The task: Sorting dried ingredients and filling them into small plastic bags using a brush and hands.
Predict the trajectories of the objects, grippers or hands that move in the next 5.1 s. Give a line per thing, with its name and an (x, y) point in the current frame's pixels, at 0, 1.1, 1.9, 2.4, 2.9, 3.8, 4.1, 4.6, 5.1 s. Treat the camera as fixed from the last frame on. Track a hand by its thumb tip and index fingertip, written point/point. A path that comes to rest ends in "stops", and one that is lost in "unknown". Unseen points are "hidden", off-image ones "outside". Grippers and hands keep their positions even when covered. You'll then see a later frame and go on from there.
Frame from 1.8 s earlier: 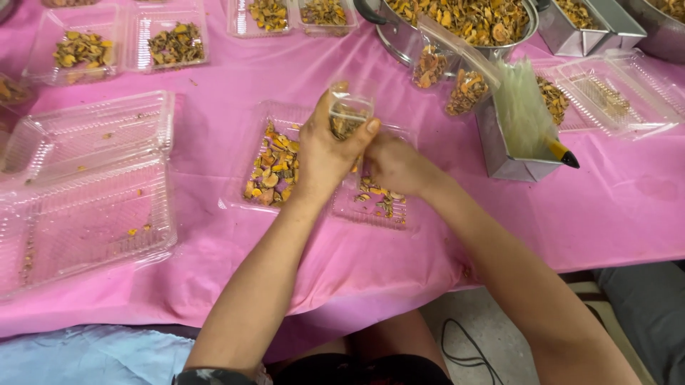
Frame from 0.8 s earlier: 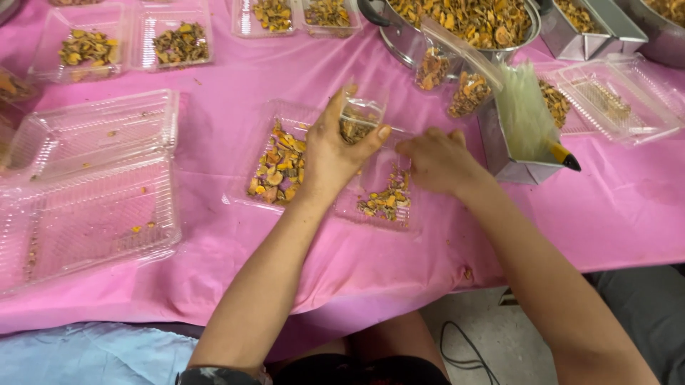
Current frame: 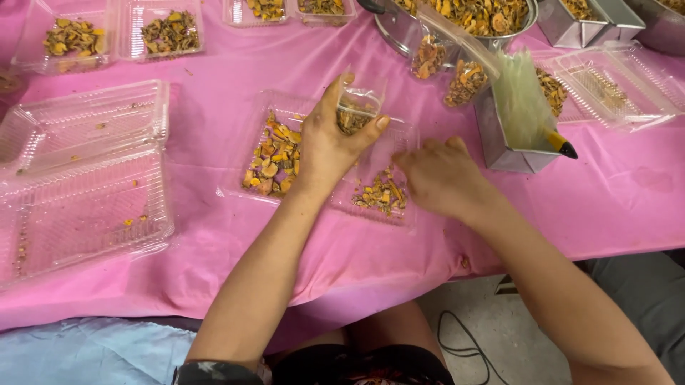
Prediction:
small zip bag of dried slices: (356, 110) (353, 109) (351, 101) (366, 129) (388, 133) (392, 121) (389, 145) (373, 152) (360, 151)
left hand: (386, 121)/(347, 72) (381, 118)/(340, 74) (382, 119)/(337, 53) (378, 166)/(366, 103) (399, 173)/(394, 109) (415, 155)/(399, 96) (396, 141)/(416, 121) (373, 111)/(409, 121) (374, 132)/(392, 116)
right hand: (421, 180)/(406, 176) (387, 211)/(366, 207) (395, 213)/(373, 208) (416, 160)/(409, 136) (415, 110)/(422, 82) (432, 116)/(420, 89) (430, 97)/(424, 80) (420, 119)/(394, 130) (386, 165)/(370, 161)

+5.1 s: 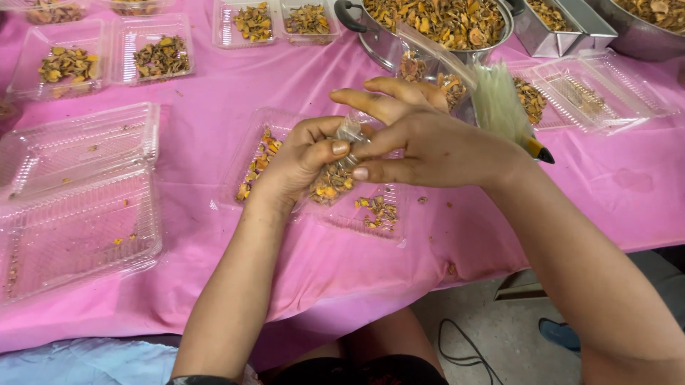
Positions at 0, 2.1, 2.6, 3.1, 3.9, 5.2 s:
small zip bag of dried slices: (338, 167) (465, 162) hidden hidden (447, 191) (343, 158)
clear clamshell tray of dried slices: (319, 176) (319, 176) (319, 176) (319, 176) (310, 161) (308, 150)
left hand: (351, 148)/(369, 132) (215, 80)/(219, 82) (242, 97)/(247, 95) (270, 108)/(272, 108) (311, 139)/(293, 125) (338, 145)/(368, 128)
right hand: (362, 179)/(348, 176) (460, 126)/(509, 122) (533, 197)/(533, 224) (516, 230)/(515, 228) (479, 191)/(501, 219) (367, 112)/(374, 103)

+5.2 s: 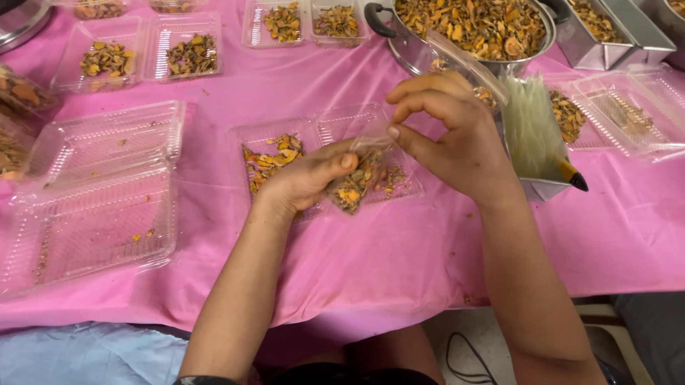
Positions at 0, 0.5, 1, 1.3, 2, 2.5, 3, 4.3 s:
small zip bag of dried slices: (359, 173) (356, 179) (344, 174) (340, 177) (329, 160) (364, 98) (395, 144) (383, 167)
left hand: (354, 160)/(389, 141) (351, 165)/(388, 150) (336, 168)/(379, 135) (324, 184)/(382, 143) (311, 158)/(371, 141) (364, 146)/(360, 105) (403, 164)/(398, 140) (375, 134)/(375, 147)
right hand: (387, 129)/(394, 121) (401, 139)/(408, 143) (378, 166)/(381, 146) (382, 161)/(384, 133) (373, 133)/(365, 107) (402, 76)/(411, 72) (407, 123)/(415, 128) (403, 125)/(403, 125)

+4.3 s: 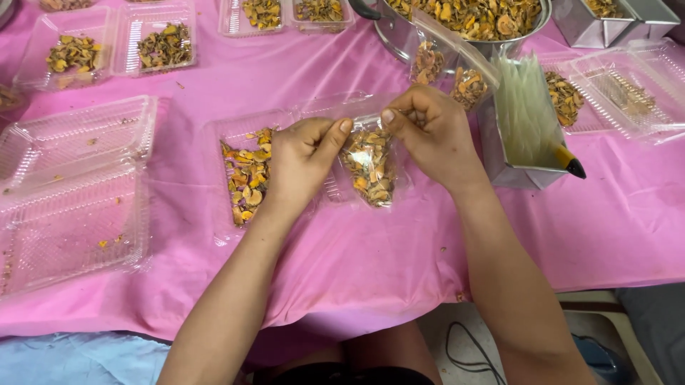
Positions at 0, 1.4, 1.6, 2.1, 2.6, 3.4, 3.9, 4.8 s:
small zip bag of dried slices: (367, 158) (452, 82) stops
clear clamshell tray of dried slices: (306, 165) (306, 165) (306, 165) (304, 159) (295, 160) (345, 154) (352, 154) (352, 154)
empty clear zip bag: hidden hidden hidden hidden (538, 103) (529, 105) (579, 46) (535, 92)
left hand: (352, 124)/(353, 137) (369, 170)/(362, 151) (376, 195)/(356, 174) (353, 178)/(328, 161) (316, 154)/(294, 141) (279, 123)/(271, 118) (263, 128)/(242, 110) (225, 114)/(227, 126)
right hand: (381, 113)/(381, 112) (526, 94)/(548, 87) (530, 91)/(555, 83) (556, 104)/(560, 107) (571, 112)/(576, 124) (562, 114)/(570, 131) (618, 78)/(595, 72) (583, 88)/(587, 93)

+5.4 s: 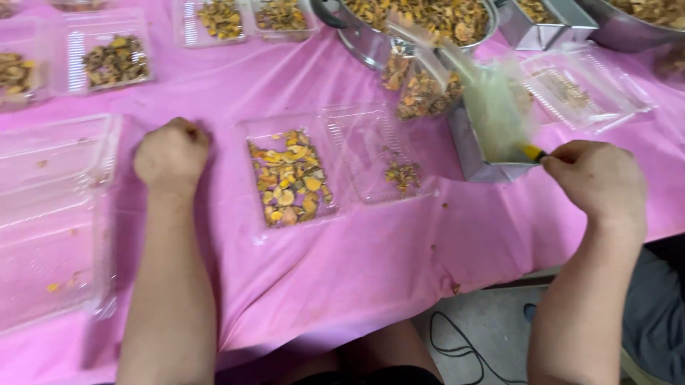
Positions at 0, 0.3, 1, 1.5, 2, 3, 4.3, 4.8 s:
clear clamshell tray of dried slices: (332, 166) (332, 166) (338, 159) (337, 162) (313, 163) (300, 204) (284, 195) (284, 195)
yellow-handled brush: (531, 152) (584, 130) (299, 118) (313, 141) (356, 109) (390, 90) (364, 111) (365, 119)
left hand: (195, 126)/(188, 138) (234, 123)/(218, 125) (248, 135)/(233, 120) (241, 136)/(229, 127) (236, 144)/(234, 133) (341, 283)/(318, 264) (284, 149)/(285, 143) (275, 183)/(269, 168)
right hand: (547, 159)/(547, 165) (640, 122)/(621, 104) (305, 119)/(305, 114) (324, 117)/(323, 115) (392, 85)/(389, 87) (447, 70)/(440, 72) (442, 98)/(420, 94) (414, 95)/(398, 95)

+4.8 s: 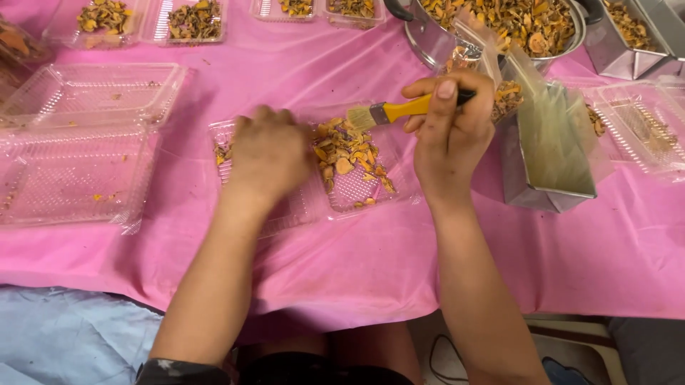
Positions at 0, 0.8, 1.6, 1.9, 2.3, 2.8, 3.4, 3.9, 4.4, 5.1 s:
yellow-handled brush: (407, 108) (398, 137) (409, 126) (399, 132) (435, 111) (405, 135) (413, 129) (385, 143) (408, 130) (391, 149)
dried orange slice: hidden hidden hidden (354, 145) (342, 116) hidden hidden hidden hidden hidden
left hand: (306, 153)/(305, 138) (338, 140)/(336, 136) (342, 172)/(334, 159) (345, 158)/(342, 159) (334, 131)/(330, 126) (286, 131)/(274, 125) (339, 169)/(333, 171) (318, 98)/(333, 104) (343, 168)/(332, 158) (333, 116)/(337, 110)
right hand: (453, 82)/(439, 82) (433, 118)/(433, 116) (442, 120)/(443, 115) (424, 125)/(426, 122) (487, 111)/(482, 103) (440, 119)/(444, 115) (454, 120)/(463, 114) (416, 144)/(406, 134) (441, 128)/(445, 123) (431, 139)/(434, 131)

